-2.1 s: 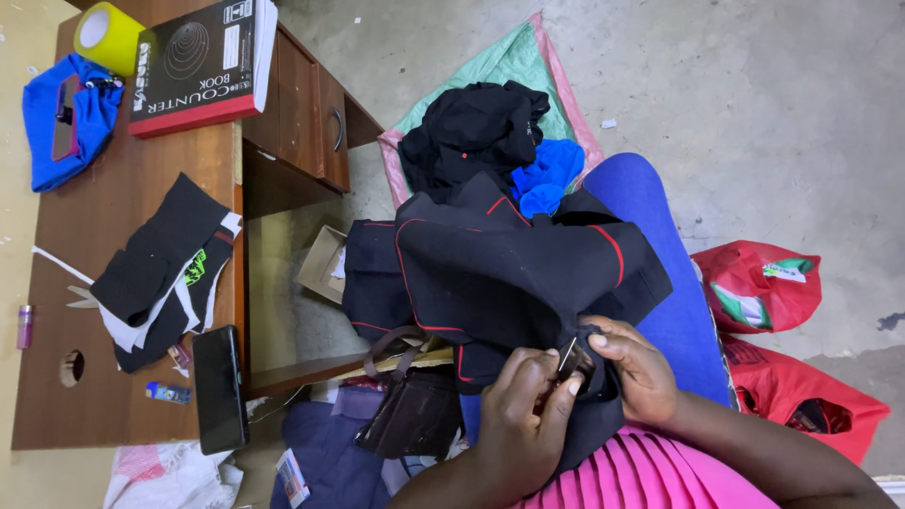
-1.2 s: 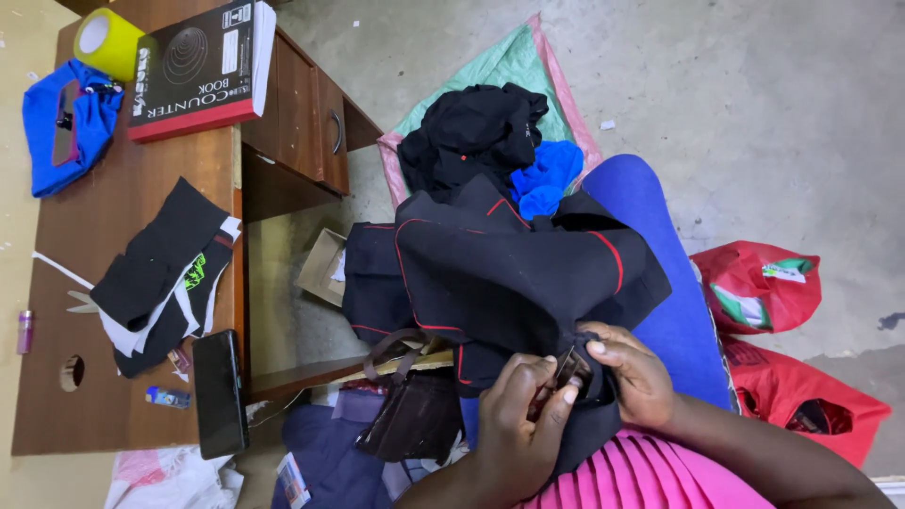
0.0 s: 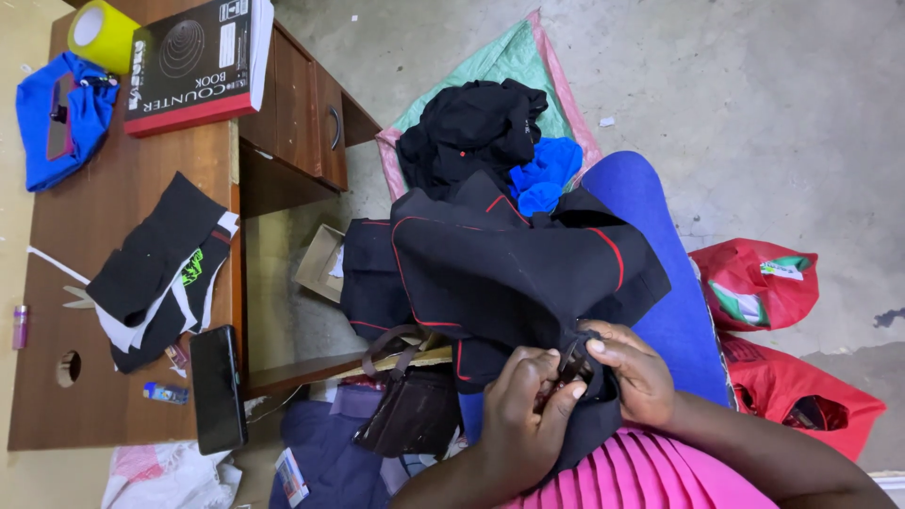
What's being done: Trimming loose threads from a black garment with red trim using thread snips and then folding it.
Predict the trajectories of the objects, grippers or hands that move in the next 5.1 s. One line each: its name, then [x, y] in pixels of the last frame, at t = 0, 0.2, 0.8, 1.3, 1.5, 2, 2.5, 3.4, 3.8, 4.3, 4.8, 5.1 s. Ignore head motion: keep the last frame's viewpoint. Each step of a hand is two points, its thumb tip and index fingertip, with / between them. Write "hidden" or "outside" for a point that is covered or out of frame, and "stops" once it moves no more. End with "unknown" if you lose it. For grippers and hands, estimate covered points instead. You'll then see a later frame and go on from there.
thread snips: [560, 369] [556, 366] [534, 360] [518, 354] [522, 353] [519, 346] [547, 372] [554, 352] stops
left hand: [577, 386]/[561, 364] [567, 375]/[555, 364] [555, 354]/[548, 350] [540, 349]/[534, 347] [544, 352]/[539, 349] [542, 345]/[534, 347] [565, 384]/[553, 354] [561, 371]/[555, 348] [562, 371]/[559, 346] [563, 368]/[558, 354] [557, 362]/[555, 360] [558, 368]/[556, 352]
right hand: [598, 347]/[576, 340] [592, 348]/[578, 359] [582, 360]/[574, 359] [582, 354]/[579, 365] [571, 346]/[567, 350] [575, 343]/[572, 363] [573, 335]/[563, 340] [576, 349]/[564, 341] [578, 348]/[566, 342] [577, 355]/[564, 345] [573, 355]/[565, 353] [576, 355]/[571, 349]

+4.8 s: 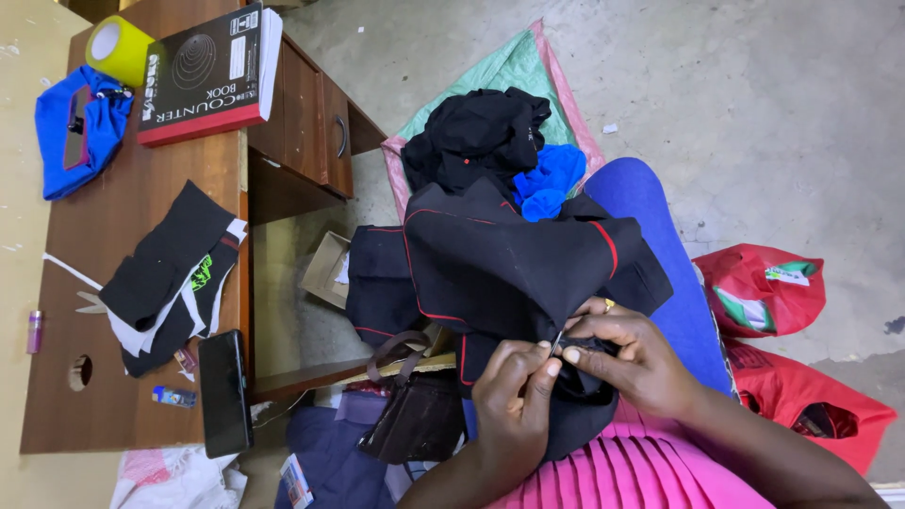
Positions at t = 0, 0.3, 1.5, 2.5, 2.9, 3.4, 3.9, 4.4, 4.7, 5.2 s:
black garment with red trim: [527, 283] [529, 280] [528, 282] [528, 281] [528, 282] [526, 283] [527, 279] [577, 284] [569, 282] [557, 286]
thread snips: [549, 352] [550, 354] [552, 353] [553, 355] [543, 361] [553, 357] [523, 356] [558, 378] [564, 318] [558, 323]
left hand: [555, 364]/[553, 362] [556, 370]/[554, 354] [553, 369]/[554, 364] [559, 370]/[554, 361] [544, 368]/[546, 351] [558, 372]/[555, 361] [532, 359]/[532, 343] [581, 406]/[589, 359] [576, 326]/[592, 311] [581, 332]/[577, 330]
right hand: [572, 358]/[564, 355] [575, 358]/[570, 352] [575, 360]/[569, 355] [576, 354]/[572, 357] [574, 352]/[573, 360] [575, 356]/[571, 358] [577, 366]/[567, 374] [715, 256]/[702, 260] [757, 363]/[732, 397] [720, 277]/[651, 337]

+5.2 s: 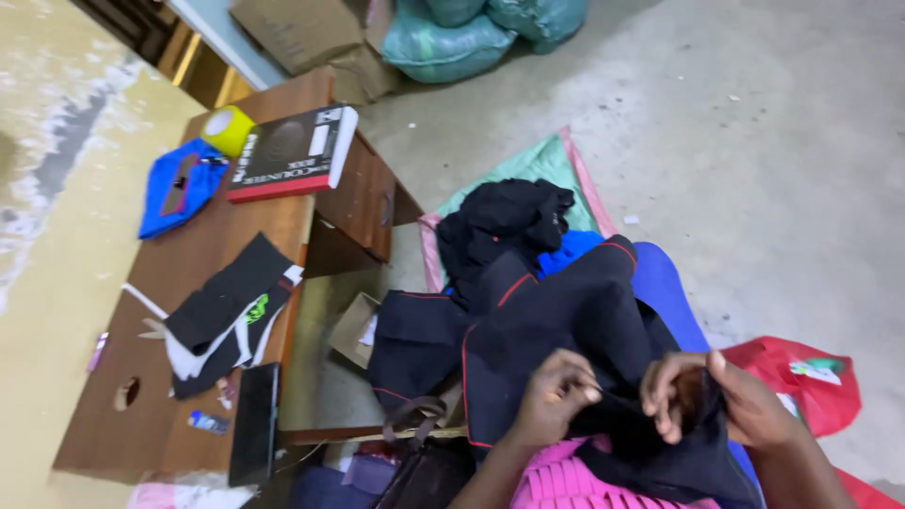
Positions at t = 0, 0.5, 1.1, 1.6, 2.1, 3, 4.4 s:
black garment with red trim: [573, 346] [556, 328] [561, 324] [562, 326] [553, 350] stops
thread snips: [573, 385] hidden hidden [446, 351] [460, 337] [566, 417] [567, 415]
left hand: [595, 394]/[591, 392] [551, 368]/[556, 368] [601, 386]/[604, 356] [462, 314]/[460, 336] [481, 334]/[457, 323] [580, 427]/[581, 393] [574, 432]/[577, 404]
right hand: [718, 344]/[659, 398] [596, 346]/[603, 380] [588, 378]/[574, 362] [601, 311]/[604, 295] [592, 399]/[611, 411] [603, 408]/[602, 405] [599, 416]/[599, 409]

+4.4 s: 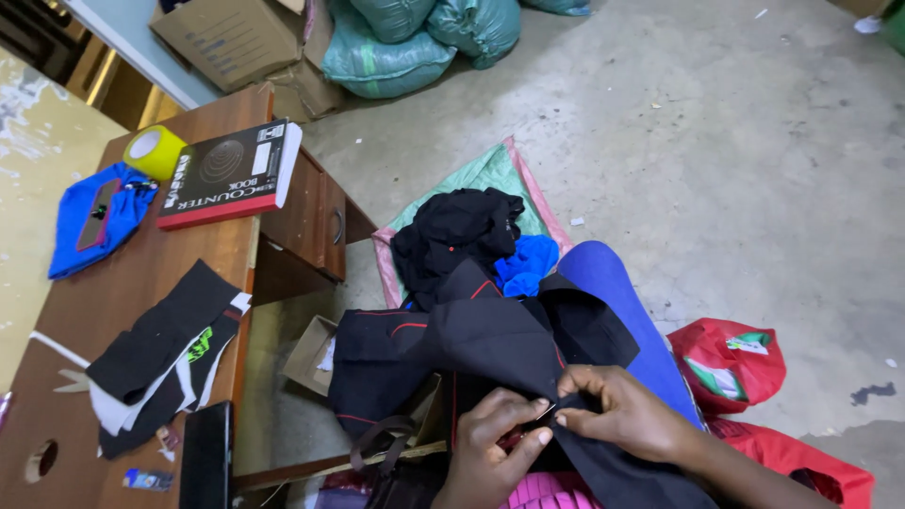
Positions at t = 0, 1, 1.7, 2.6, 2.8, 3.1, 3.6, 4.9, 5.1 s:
thread snips: [534, 421] [534, 420] [529, 424] [536, 427] [537, 430] [507, 436] [506, 409] [520, 421] [533, 435]
left hand: [543, 438]/[543, 409] [545, 432]/[541, 400] [542, 436]/[539, 406] [542, 444]/[542, 418] [545, 443]/[543, 422] [534, 441]/[533, 411] [528, 399]/[525, 397] [536, 433]/[526, 397] [561, 448]/[546, 407]
right hand: [566, 419]/[565, 412] [564, 414]/[566, 405] [569, 421]/[565, 412] [567, 433]/[564, 422] [569, 434]/[566, 424] [567, 431]/[563, 426] [572, 373]/[557, 404] [575, 398]/[568, 409] [577, 405]/[564, 412]

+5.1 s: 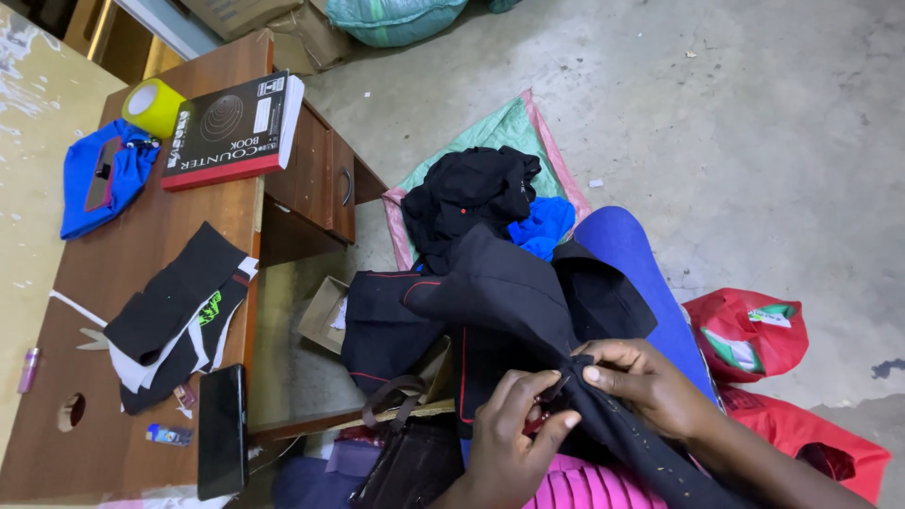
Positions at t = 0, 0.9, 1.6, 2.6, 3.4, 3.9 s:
thread snips: [543, 406] [560, 391] [558, 390] [520, 411] [520, 392] [520, 389]
left hand: [572, 420]/[558, 378] [569, 406]/[558, 375] [566, 398]/[558, 378] [568, 414]/[532, 362] [545, 380]/[542, 376] [550, 385]/[537, 351]
right hand: [589, 375]/[575, 382] [590, 385]/[575, 388] [591, 390]/[576, 392] [584, 389]/[577, 399] [599, 377]/[590, 400] [594, 381]/[599, 399]

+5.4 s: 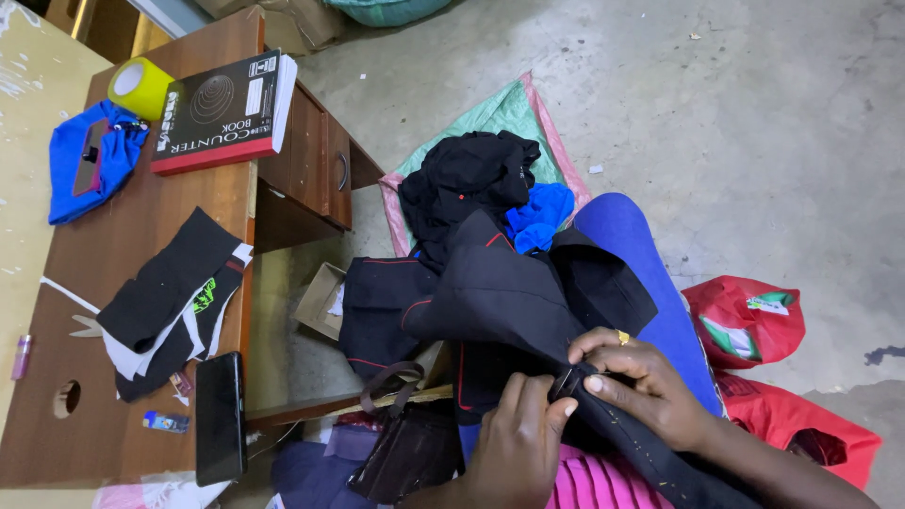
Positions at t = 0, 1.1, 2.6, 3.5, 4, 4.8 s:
thread snips: [560, 386] [564, 386] [558, 387] [534, 376] [525, 373] [549, 391]
left hand: [566, 404]/[554, 384] [561, 399]/[561, 392] [562, 401]/[559, 388] [552, 377]/[548, 344] [552, 368]/[543, 368] [554, 405]/[547, 387]

